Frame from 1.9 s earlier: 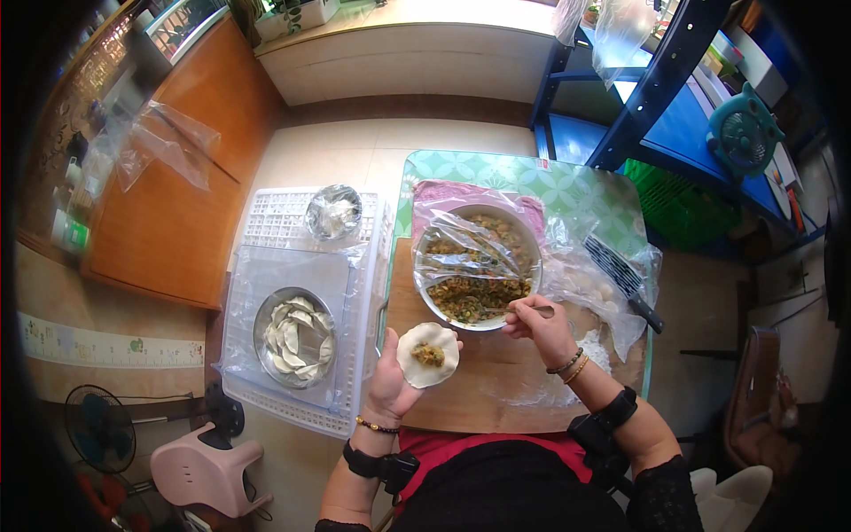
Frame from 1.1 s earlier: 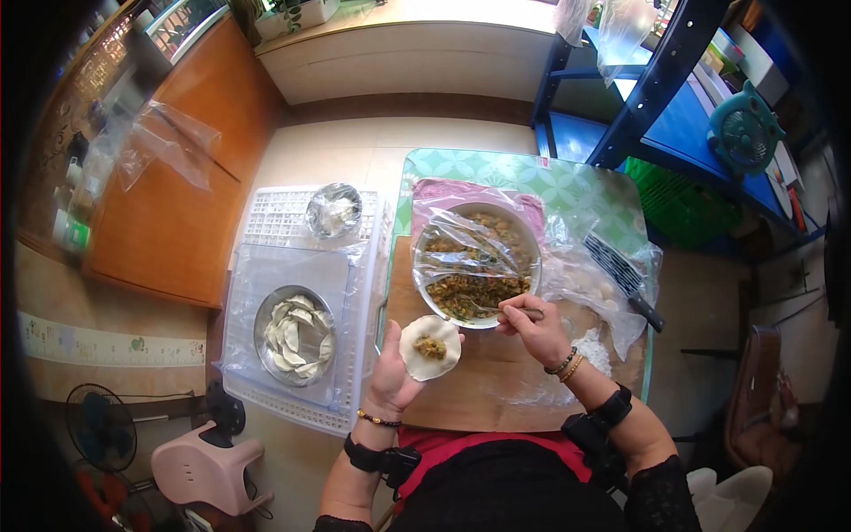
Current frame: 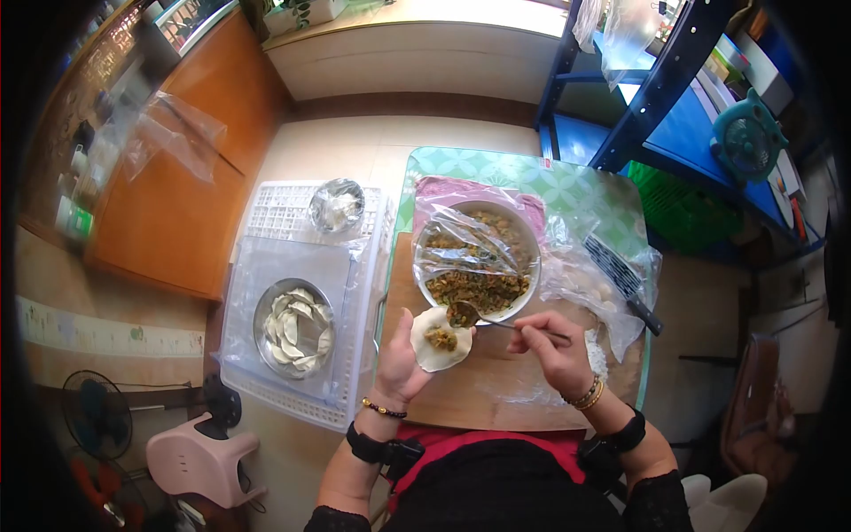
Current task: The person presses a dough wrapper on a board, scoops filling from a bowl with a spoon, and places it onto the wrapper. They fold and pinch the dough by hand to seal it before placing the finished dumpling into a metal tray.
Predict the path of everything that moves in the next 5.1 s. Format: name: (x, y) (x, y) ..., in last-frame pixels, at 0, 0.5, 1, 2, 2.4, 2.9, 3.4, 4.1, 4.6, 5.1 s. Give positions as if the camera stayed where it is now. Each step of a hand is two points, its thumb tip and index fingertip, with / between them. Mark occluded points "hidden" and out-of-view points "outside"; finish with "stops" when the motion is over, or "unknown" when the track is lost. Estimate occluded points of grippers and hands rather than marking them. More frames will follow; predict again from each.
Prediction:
metal spoon: (489, 322) (478, 354) (470, 362) (486, 321) (466, 312) (474, 313) (474, 314) (477, 310) (489, 307) (487, 311)
right hand: (526, 328)/(518, 321) (501, 380)/(497, 370) (495, 390)/(489, 381) (512, 347)/(509, 338) (488, 331)/(485, 322) (491, 333)/(489, 324) (492, 334)/(490, 325) (495, 326)/(492, 318) (505, 304)/(498, 303) (520, 317)/(512, 311)

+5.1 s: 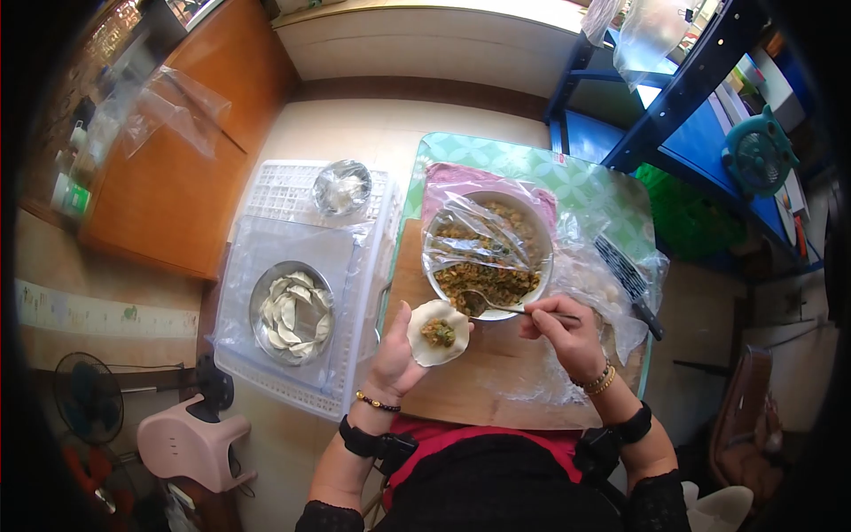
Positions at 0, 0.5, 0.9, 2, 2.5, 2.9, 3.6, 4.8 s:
dumpling wrapper with filling: (439, 332) (447, 339) (449, 340) (454, 341) (449, 347) (444, 352) (501, 396) (502, 405)
metal spoon: (500, 307) (479, 351) (480, 357) (482, 356) (496, 347) (500, 308) (511, 326) (511, 326)
right hand: (534, 315)/(525, 309) (503, 381)/(501, 369) (505, 387)/(501, 378) (511, 387)/(506, 382) (520, 379)/(518, 373) (510, 325)/(508, 323) (533, 397)/(530, 398) (523, 398)/(524, 394)

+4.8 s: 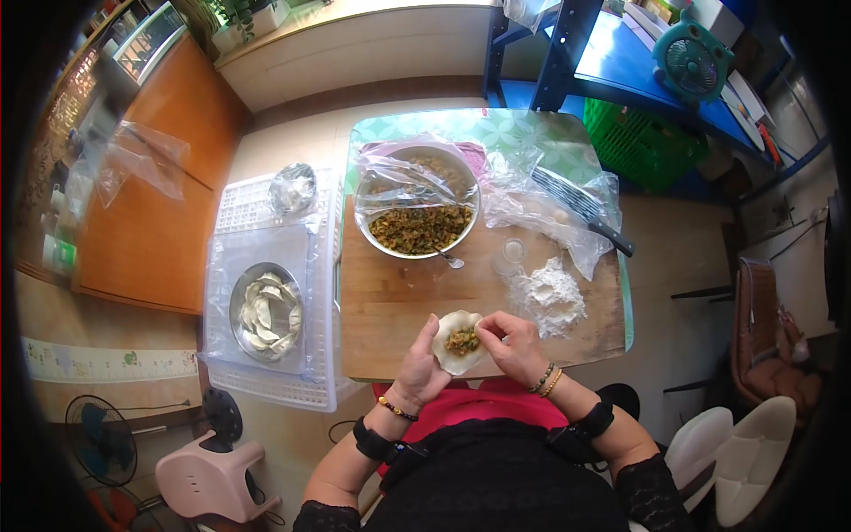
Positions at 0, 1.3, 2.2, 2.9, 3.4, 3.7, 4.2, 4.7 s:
dumpling wrapper with filling: (460, 342) (469, 354) (471, 360) (471, 361) (474, 363) (472, 362) (471, 370) (473, 369)
left hand: (431, 315)/(469, 314) (443, 324)/(482, 331) (452, 331)/(485, 338) (446, 328)/(485, 339) (451, 329)/(490, 341) (448, 329)/(485, 341) (461, 334)/(488, 356) (450, 328)/(489, 356)
right hand: (480, 330)/(481, 327) (487, 335)/(489, 334) (481, 343)/(486, 342) (482, 340)/(484, 342) (487, 335)/(490, 335) (483, 345)/(484, 344) (474, 354)/(478, 350) (477, 348)/(480, 348)

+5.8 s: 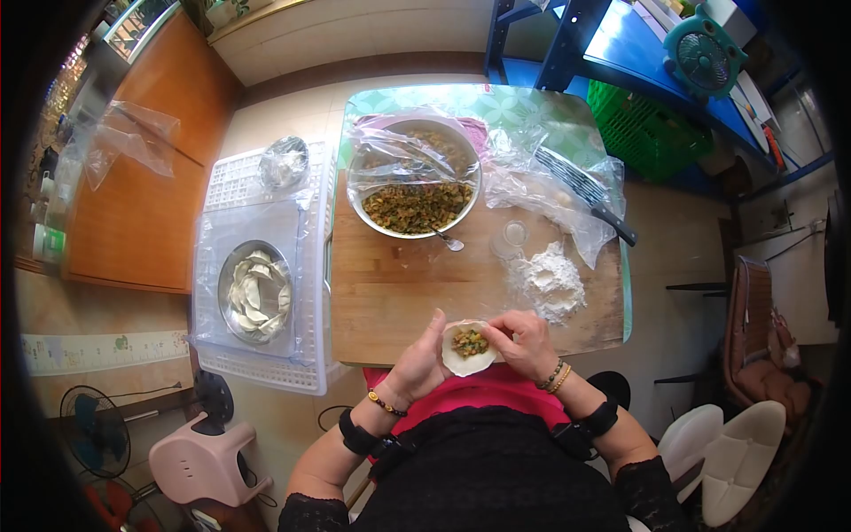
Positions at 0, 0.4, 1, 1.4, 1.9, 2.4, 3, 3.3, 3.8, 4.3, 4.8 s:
left hand: (438, 309)/(485, 323) (435, 304)/(482, 316) (432, 302)/(484, 313) (478, 355)/(484, 325) (471, 338)/(475, 315) (472, 342)/(476, 322) (480, 354)/(490, 330) (484, 362)/(493, 325) (485, 367)/(496, 317) (484, 365)/(495, 342) (490, 370)/(501, 359)
right hand: (485, 330)/(490, 330) (497, 329)/(495, 319) (484, 356)/(485, 349) (485, 342)/(492, 333) (488, 343)/(491, 316) (492, 340)/(495, 326) (492, 345)/(499, 333) (490, 350)/(498, 336) (483, 363)/(489, 346) (483, 353)/(495, 344) (479, 354)/(490, 347)

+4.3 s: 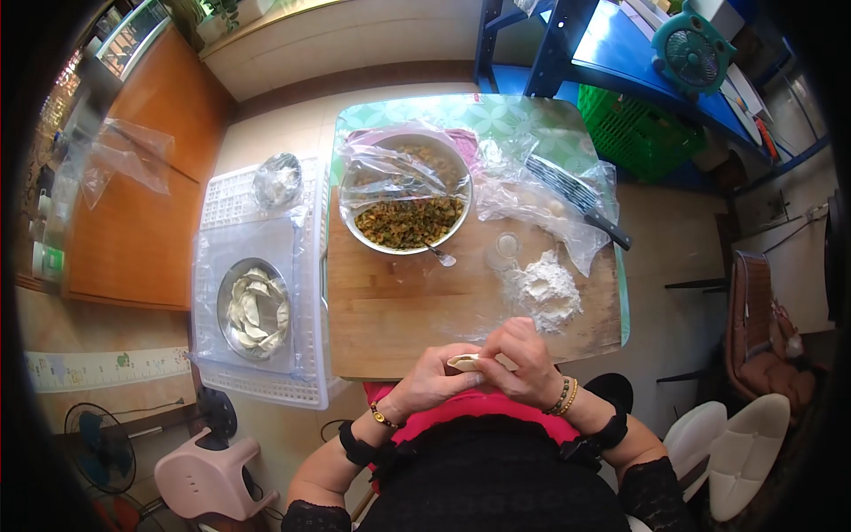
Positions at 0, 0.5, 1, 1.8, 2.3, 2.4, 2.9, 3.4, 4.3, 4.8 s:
dumpling wrapper with filling: (465, 363) (468, 367) (467, 374) (470, 367) (460, 362) (458, 360) (448, 347) (453, 358) (458, 368) (464, 367)
left hand: (480, 377)/(490, 354) (486, 382)/(497, 371) (486, 381)/(495, 376) (476, 375)/(487, 363) (476, 374)/(488, 357) (475, 371)/(485, 354) (453, 355)/(457, 327) (463, 373)/(467, 343) (471, 382)/(484, 353) (454, 364)/(485, 354)
right hand: (478, 366)/(489, 357) (475, 367)/(485, 360) (464, 369)/(475, 358) (470, 349)/(471, 333) (470, 359)/(479, 350) (467, 360)/(477, 345) (477, 364)/(487, 357) (480, 364)/(487, 352) (481, 368)/(483, 361) (482, 371)/(482, 361)

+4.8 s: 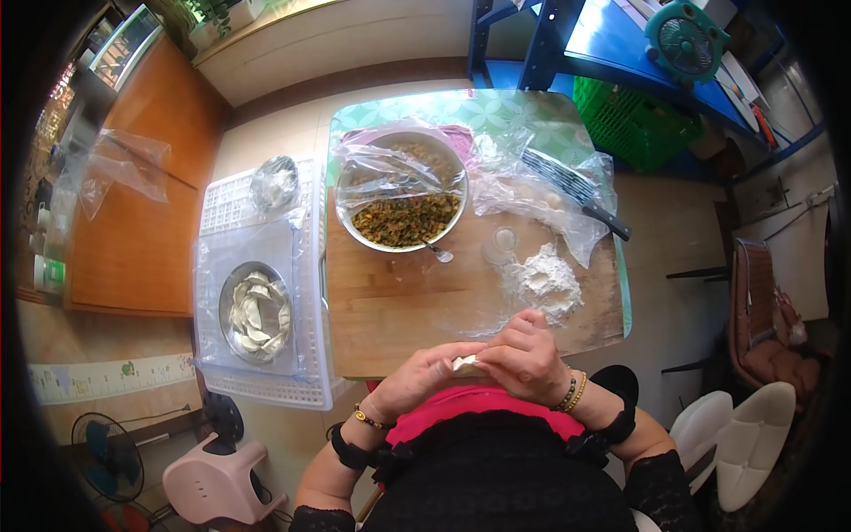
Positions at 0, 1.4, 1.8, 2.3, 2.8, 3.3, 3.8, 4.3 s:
dumpling wrapper with filling: (464, 363) (476, 365) (478, 386) (485, 397) (316, 358) (258, 312) stops
left hand: (453, 360)/(486, 349) (462, 363)/(482, 349) (450, 348)/(500, 365) (473, 395)/(496, 383) (303, 357)/(318, 349) (253, 314)/(256, 313) stops
right hand: (482, 366)/(482, 356) (494, 373)/(501, 363) (504, 390)/(510, 384) (490, 406)/(488, 403) (456, 386)/(451, 377) (429, 352)/(427, 348) (421, 329)/(421, 325) (422, 322)/(422, 320)

